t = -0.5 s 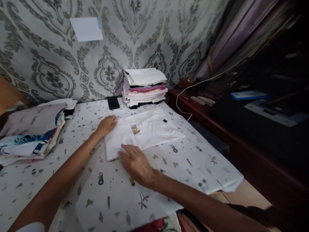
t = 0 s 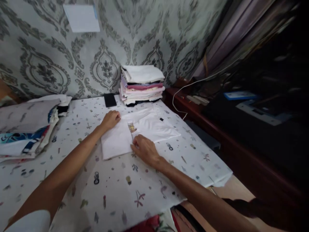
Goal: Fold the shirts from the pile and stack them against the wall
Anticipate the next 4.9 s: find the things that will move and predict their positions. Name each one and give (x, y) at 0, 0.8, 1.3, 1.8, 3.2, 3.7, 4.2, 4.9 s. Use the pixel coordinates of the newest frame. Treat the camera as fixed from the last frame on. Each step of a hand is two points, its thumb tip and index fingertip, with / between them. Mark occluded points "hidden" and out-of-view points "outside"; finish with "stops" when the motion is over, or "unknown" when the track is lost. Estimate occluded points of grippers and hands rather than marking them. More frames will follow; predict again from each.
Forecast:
white T-shirt: (137, 131) (135, 131) (115, 138) (127, 137) (132, 139) (133, 138) (136, 134) (131, 137)
left hand: (119, 119)/(120, 119) (107, 121)/(103, 122) (88, 126)/(86, 124) (102, 102)/(105, 108) (131, 117)/(132, 114) (134, 127)/(137, 122) (131, 120)/(135, 117) (108, 121)/(114, 116)
right hand: (133, 146)/(134, 146) (117, 155)/(114, 155) (100, 166)/(98, 164) (128, 149)/(127, 149) (149, 142)/(150, 145) (145, 146)/(142, 145) (123, 178)/(115, 158) (142, 163)/(138, 148)

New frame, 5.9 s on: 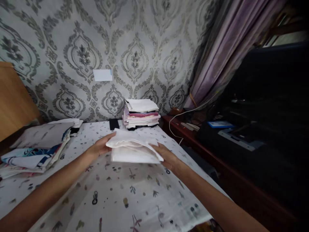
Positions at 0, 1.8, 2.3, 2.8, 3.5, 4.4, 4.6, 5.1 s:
mauve printed T-shirt: (43, 135) (43, 135) (43, 135) (44, 132) (100, 159) (128, 175) (131, 171) (129, 165)
blue and white jersey: (29, 157) (29, 157) (29, 157) (29, 157) (29, 157) (35, 142) (34, 124) (42, 111)

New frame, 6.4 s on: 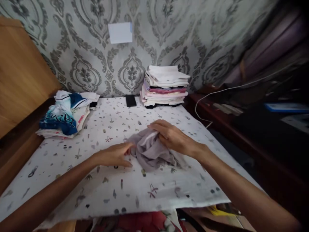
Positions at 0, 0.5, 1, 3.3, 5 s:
mauve printed T-shirt: (152, 150) (154, 117) (153, 134) (142, 151) (138, 143)
left hand: (133, 166)/(135, 151) (137, 152)/(137, 151) (95, 94)/(93, 94) (96, 159)/(92, 157) (110, 131)/(104, 134)
right hand: (160, 133)/(147, 129) (185, 59)/(167, 65) (214, 82)/(209, 90) (184, 177)/(179, 180) (173, 152)/(177, 155)

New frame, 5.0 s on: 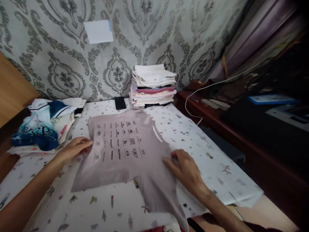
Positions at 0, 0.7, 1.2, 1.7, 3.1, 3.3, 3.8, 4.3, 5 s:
mauve printed T-shirt: (128, 151) (125, 158) (125, 159) (123, 164) (122, 159) (122, 160) (123, 163) (122, 165) (125, 166)
left hand: (95, 142)/(89, 145) (86, 163)/(81, 158) (78, 181)/(79, 168) (77, 163)/(75, 160) (93, 122)/(92, 122) (88, 129)/(88, 129) (88, 137)/(89, 139) (88, 147)/(91, 147) (99, 137)/(100, 136)
right hand: (165, 158)/(170, 159) (173, 182)/(178, 187) (168, 206)/(172, 212) (173, 172)/(185, 188) (143, 101)/(143, 101) (147, 113)/(148, 114) (157, 139)/(153, 140) (161, 144)/(156, 143) (158, 125)/(157, 124)

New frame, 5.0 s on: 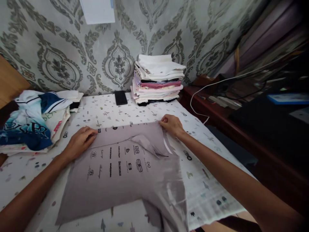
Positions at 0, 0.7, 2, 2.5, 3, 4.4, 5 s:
mauve printed T-shirt: (126, 168) (127, 168) (127, 166) (127, 159) (121, 150) stops
left hand: (97, 135)/(98, 134) (149, 157)/(149, 143) (110, 204)/(119, 186) (92, 175)/(95, 177) unknown
right hand: (162, 123)/(161, 122) (158, 133)/(151, 132) outside/(172, 217) (172, 163)/(167, 167) (163, 138)/(164, 144) (175, 147)/(168, 143) (186, 165)/(178, 149)

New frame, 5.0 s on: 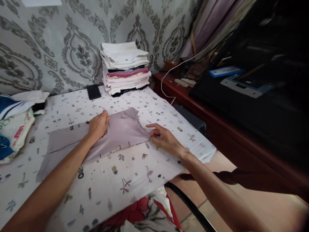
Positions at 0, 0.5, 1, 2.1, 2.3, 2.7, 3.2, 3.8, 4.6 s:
left hand: (108, 117)/(108, 118) (139, 140)/(138, 138) (135, 134)/(134, 137) (137, 135)/(137, 138) (137, 136)/(137, 139) (138, 137)/(136, 140) (134, 139)/(140, 140) (137, 141)/(145, 138) (136, 137)/(143, 137)
right hand: (152, 138)/(145, 128) (149, 134)/(146, 125) (147, 132)/(146, 131) (153, 133)/(147, 134) (148, 137)/(145, 133) (150, 137)/(149, 136) (156, 139)/(150, 142) (151, 141)/(149, 142) (150, 138)/(148, 140)

